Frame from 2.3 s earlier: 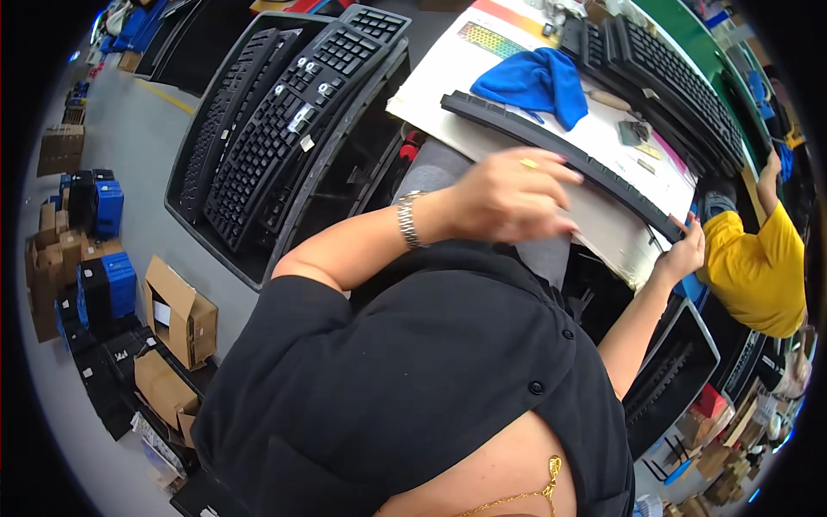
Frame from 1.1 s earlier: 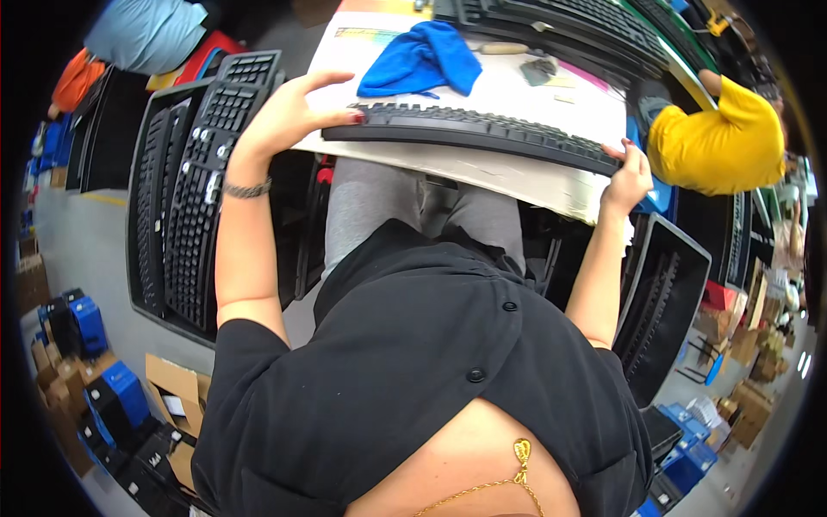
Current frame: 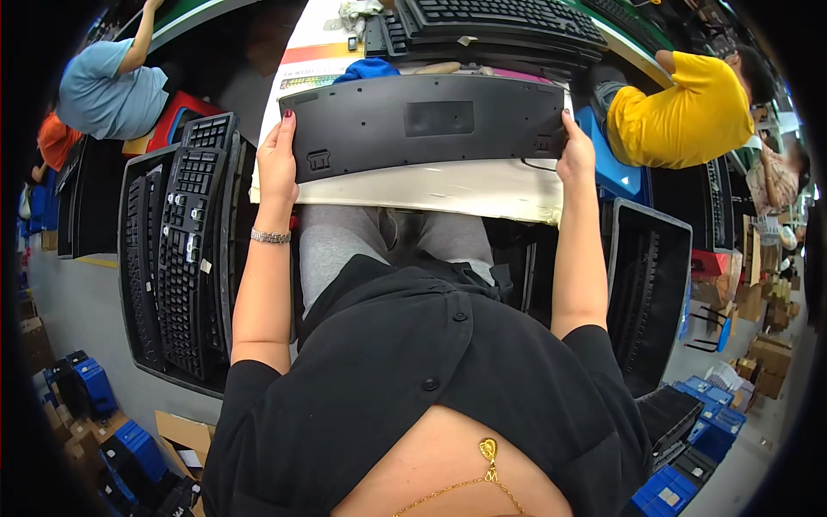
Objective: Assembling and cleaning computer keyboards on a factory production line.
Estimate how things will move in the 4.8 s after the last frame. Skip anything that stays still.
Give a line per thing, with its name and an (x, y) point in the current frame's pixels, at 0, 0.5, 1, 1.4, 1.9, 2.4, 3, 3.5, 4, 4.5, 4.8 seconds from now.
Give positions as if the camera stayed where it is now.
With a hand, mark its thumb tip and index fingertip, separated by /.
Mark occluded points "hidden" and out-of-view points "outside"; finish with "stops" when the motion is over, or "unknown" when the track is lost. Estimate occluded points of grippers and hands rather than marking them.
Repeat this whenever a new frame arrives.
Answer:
black keyboard with cable: (429, 123) (441, 133) (438, 141) (433, 162) (431, 130) (432, 137) (437, 151) (429, 154) (439, 154) (410, 151) (401, 153)
left hand: (288, 118)/(301, 117) (289, 134)/(301, 132) (292, 147)/(304, 139) (285, 154)/(305, 152) (291, 142)/(296, 148) (290, 136)/(298, 133) (302, 172)/(297, 155) (300, 179)/(293, 159) (293, 176)/(297, 160) (415, 164)/(410, 118) (413, 172)/(425, 130)
right hand: (569, 114)/(555, 115) (578, 123)/(568, 128) (573, 130)/(565, 135) (578, 126)/(562, 139) (568, 102)/(558, 134) (596, 110)/(590, 119) (591, 184)/(582, 169) (621, 147)/(625, 137) (572, 162)/(570, 135) (536, 163)/(531, 140) (580, 171)/(572, 142)

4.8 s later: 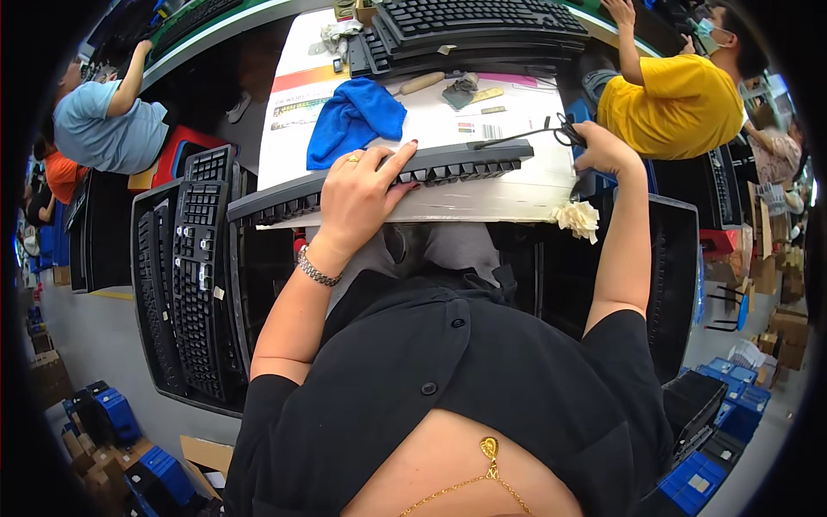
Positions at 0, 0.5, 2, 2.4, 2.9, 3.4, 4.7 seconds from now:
small gray sanding pad: (456, 96) (459, 94) (536, 157) (534, 154) (539, 154) (534, 156) hidden
right hand: (575, 164)/(563, 137) (474, 83)/(470, 74) (531, 165)/(539, 142) stops

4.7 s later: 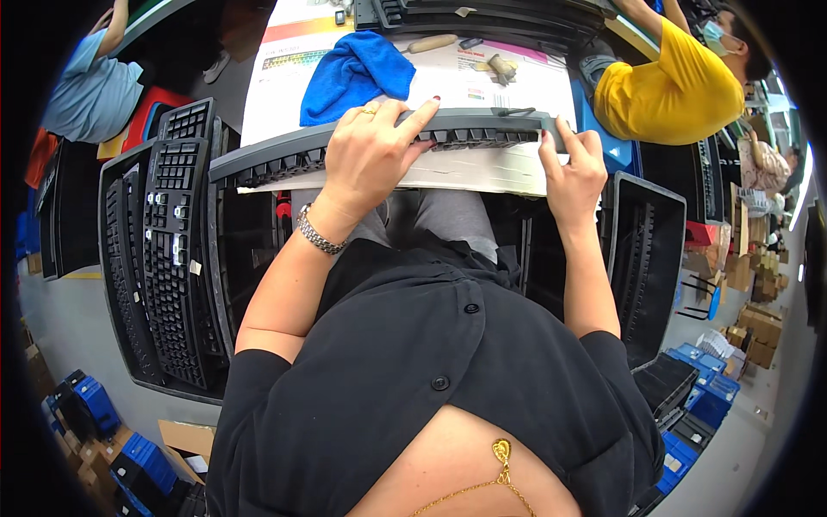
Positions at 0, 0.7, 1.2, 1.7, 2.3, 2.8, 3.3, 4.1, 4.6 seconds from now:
small gray sanding pad: hidden (547, 125) (551, 123) (541, 125) (578, 107) (498, 63) (497, 104) stops
crumpled grayish cleaning wad: (501, 67) (501, 67) (501, 67) (501, 67) (501, 67) (503, 70) (505, 72) (542, 115) (533, 117)

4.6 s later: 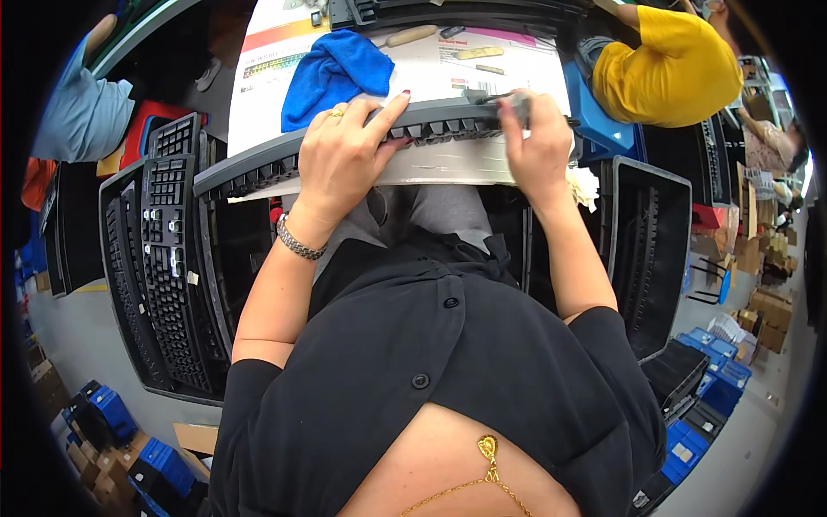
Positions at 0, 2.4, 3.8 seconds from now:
crumpled grayish cleaning wad: (517, 106) (574, 106) (498, 21)
right hand: (515, 102)/(525, 98) (548, 101)/(561, 103) (548, 130)/(541, 109)

